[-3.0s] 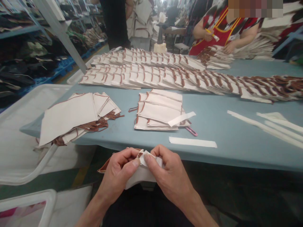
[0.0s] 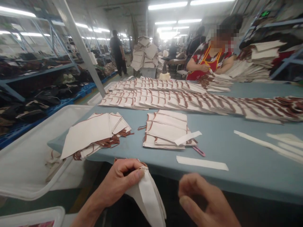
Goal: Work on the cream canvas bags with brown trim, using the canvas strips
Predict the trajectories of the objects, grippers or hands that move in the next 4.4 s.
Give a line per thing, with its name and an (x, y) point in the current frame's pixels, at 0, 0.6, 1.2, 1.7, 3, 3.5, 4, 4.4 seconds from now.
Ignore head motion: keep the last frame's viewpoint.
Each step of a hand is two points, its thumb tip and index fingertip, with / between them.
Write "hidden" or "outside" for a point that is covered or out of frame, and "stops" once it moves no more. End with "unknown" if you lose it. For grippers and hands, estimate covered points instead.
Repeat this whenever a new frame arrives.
cream canvas bag with brown trim: (142, 189) (148, 194) (158, 201) (151, 204) (133, 195) (122, 207) (114, 207) (141, 216)
white canvas strip: (150, 199) (156, 216) (157, 213) (160, 218) (141, 219) (104, 226) (81, 218) hidden
left hand: (146, 170)/(145, 180) (150, 186)/(148, 197) (149, 188)/(153, 194) (150, 187)/(140, 207) (148, 208)/(121, 215) (106, 194)/(103, 207) (83, 182)/(83, 194) (134, 186)/(140, 187)
right hand: (178, 197)/(179, 198) (147, 200)/(166, 189) (156, 175)/(166, 190) (160, 189)/(164, 201) (136, 196)/(153, 197) (132, 166)/(132, 176) (128, 181)/(142, 187) (139, 193)/(154, 197)

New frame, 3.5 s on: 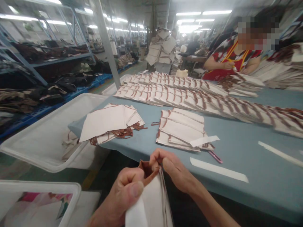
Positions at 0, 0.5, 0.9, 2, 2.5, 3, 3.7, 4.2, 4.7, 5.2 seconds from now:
cream canvas bag with brown trim: (151, 199) (146, 197) (174, 212) (168, 205) (163, 206) (167, 212) (167, 213) (166, 217) (162, 218) (163, 220)
white canvas strip: (136, 213) (115, 200) hidden hidden hidden hidden hidden hidden hidden hidden
left hand: (142, 183)/(129, 194) (119, 167)/(111, 178) (162, 180)/(170, 183) (171, 183)/(170, 188) (164, 178)/(169, 186) (170, 185)/(168, 192) (175, 193)/(166, 191) (164, 187)/(164, 193) (162, 188)/(159, 195) (166, 193)/(160, 194)
right hand: (162, 160)/(154, 169) (161, 175)/(169, 183) (173, 188)/(186, 195) (177, 188)/(183, 187) (180, 181)/(179, 184) (177, 184)/(186, 192) (175, 187)/(186, 195) (180, 186)/(182, 194) (177, 189)/(177, 194) (176, 185)/(177, 197)

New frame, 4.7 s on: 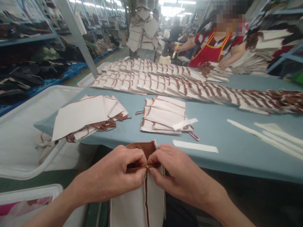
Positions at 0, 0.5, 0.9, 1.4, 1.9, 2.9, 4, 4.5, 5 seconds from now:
cream canvas bag with brown trim: (138, 197) (140, 198) (142, 201) (143, 205) (152, 204) (156, 191) (143, 194) (148, 185) (149, 175)
left hand: (139, 171)/(136, 177) (143, 174)/(138, 177) (147, 175)/(141, 180) (137, 167)/(138, 172) (147, 164)/(152, 170) (145, 162)/(152, 167) (150, 169)/(139, 171) (155, 158)/(146, 162) (167, 170)/(141, 165)
right hand: (154, 168)/(153, 173) (152, 165)/(154, 176) (159, 168)/(158, 174) (153, 165)/(154, 172) (159, 167)/(162, 169) (161, 167)/(161, 170) (151, 174)/(156, 175) (160, 163)/(159, 165) (161, 164)/(162, 170)

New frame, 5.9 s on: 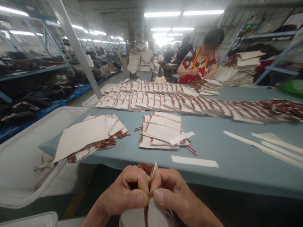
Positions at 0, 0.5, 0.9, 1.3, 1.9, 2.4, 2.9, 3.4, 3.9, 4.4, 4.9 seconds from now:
cream canvas bag with brown trim: (147, 209) (156, 201) (152, 178) (145, 201) (152, 210) (149, 210) (144, 212) (136, 222) (137, 225) (145, 221) (151, 219)
left hand: (148, 202)/(136, 201) (148, 185)/(137, 196) unknown
right hand: (155, 199)/(160, 202) (154, 185)/(159, 193) (160, 206)/(166, 207) (164, 187)/(166, 180) (150, 191)/(161, 191) (153, 184)/(162, 183) (156, 181)/(155, 184) (154, 186)/(153, 193) (149, 189)/(148, 194) (151, 187)/(154, 187) (151, 194)/(162, 191)

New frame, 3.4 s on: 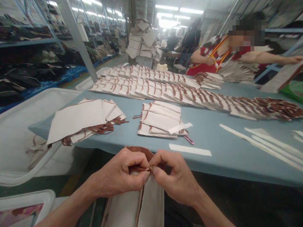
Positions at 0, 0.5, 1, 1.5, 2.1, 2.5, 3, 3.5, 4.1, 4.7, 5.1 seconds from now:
cream canvas bag with brown trim: (137, 201) (138, 202) (146, 199) (153, 197) (149, 196) (146, 197) (148, 198) (150, 199) (151, 197) (146, 196) (149, 197)
left hand: (143, 171)/(138, 178) (134, 170)/(133, 174) (143, 164)/(144, 171) (149, 167)/(144, 173) (144, 165)/(143, 172) (141, 166)/(141, 175) (138, 171)/(148, 172) (147, 166)/(143, 180) (150, 175)/(142, 177) (157, 167)/(139, 178) (153, 174)/(139, 182)
right hand: (155, 168)/(155, 175) (150, 171)/(149, 175) (152, 169)/(155, 169) (152, 175)/(164, 173) (149, 172)/(154, 175) (149, 171)/(152, 173) (150, 172)/(150, 174) (157, 173)/(158, 178) (159, 173)/(159, 179) (157, 176)/(160, 182) (156, 177)/(160, 183)

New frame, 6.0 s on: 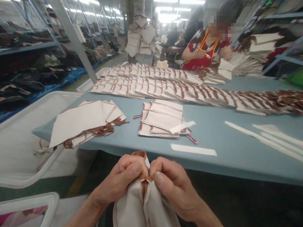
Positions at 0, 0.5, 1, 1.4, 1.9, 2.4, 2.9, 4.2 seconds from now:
cream canvas bag with brown trim: (144, 201) (147, 205) (145, 193) (153, 189) (153, 193) (158, 196) (159, 199) (145, 179)
left hand: (143, 165)/(137, 185) (157, 187)/(129, 195) (124, 168)/(117, 182) (149, 175)/(148, 182) (145, 174)/(143, 186) (150, 178)/(143, 190) (158, 182)/(149, 191) (149, 164)/(145, 178)
right hand: (153, 175)/(156, 187) (148, 176)/(157, 185) (168, 169)/(170, 174) (150, 176)/(160, 182) (156, 173)/(160, 178) (157, 179)/(165, 180) (156, 181)/(164, 186) (151, 170)/(152, 176)

